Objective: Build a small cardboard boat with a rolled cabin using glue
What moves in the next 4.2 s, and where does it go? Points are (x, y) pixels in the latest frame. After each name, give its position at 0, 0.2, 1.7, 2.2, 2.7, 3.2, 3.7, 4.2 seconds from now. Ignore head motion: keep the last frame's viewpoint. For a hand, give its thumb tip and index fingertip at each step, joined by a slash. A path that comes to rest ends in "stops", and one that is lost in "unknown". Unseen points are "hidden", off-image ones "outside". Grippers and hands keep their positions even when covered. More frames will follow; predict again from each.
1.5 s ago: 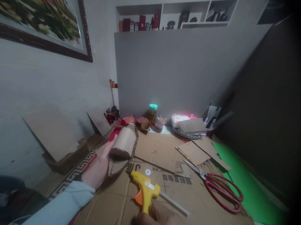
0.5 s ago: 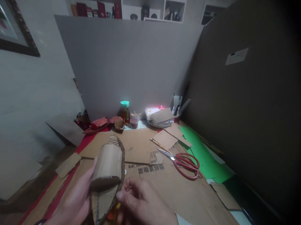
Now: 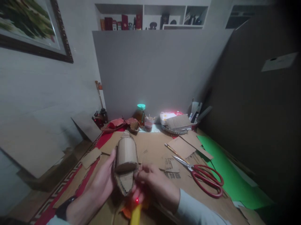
cardboard boat with rolled cabin: (126, 162) (128, 156) (134, 149) stops
long cardboard strip: (198, 146) (198, 146) (198, 146) (198, 146) (195, 141) (195, 148) (151, 163) (131, 176)
right hand: (129, 169)/(133, 179) (133, 161)/(133, 171) (148, 159)/(149, 158) (192, 150)/(194, 147) (199, 153)/(202, 150) (210, 154)/(209, 155) (164, 187)/(157, 178) (155, 196)/outside

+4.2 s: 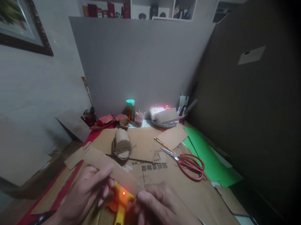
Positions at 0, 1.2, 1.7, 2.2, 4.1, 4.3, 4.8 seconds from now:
long cardboard strip: (113, 170) hidden (68, 169) (54, 164) hidden hidden (92, 208)
red-handled scissors: (180, 160) (178, 160) (168, 160) (152, 188) (139, 186) (141, 188) (143, 191)
left hand: (115, 167)/(110, 186) (108, 199)/(120, 187) (116, 169)/(120, 165) (109, 164)/(110, 162) (122, 175)/(128, 180) (124, 181)/(132, 177) (125, 178)/(131, 188)
right hand: (136, 186)/(136, 220) (186, 161)/(187, 166) (165, 169)/(161, 156) (144, 212)/(145, 187) (125, 218)/(136, 200) (130, 211)/(137, 202) (139, 196)/(144, 209)

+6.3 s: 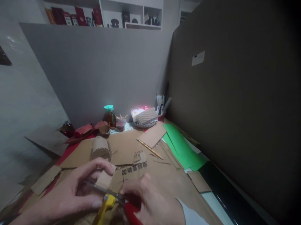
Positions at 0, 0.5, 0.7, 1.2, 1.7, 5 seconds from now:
long cardboard strip: (89, 211) (84, 219) (85, 223) (81, 219) (101, 195) hidden
red-handled scissors: (124, 201) (123, 200) (123, 202) (123, 198) (146, 158) hidden
small cardboard piece: hidden hidden hidden hidden (117, 159) (84, 185)
left hand: (106, 201)/(111, 176) (108, 199)/(108, 179) (109, 205)/(110, 183) (110, 198)/(110, 181) (124, 164)/(121, 158) (85, 176)/(85, 187)
right hand: (125, 213)/(131, 214) (122, 213)/(130, 214) outside/(126, 215) (122, 207)/(131, 214) (138, 158)/(141, 165) unknown

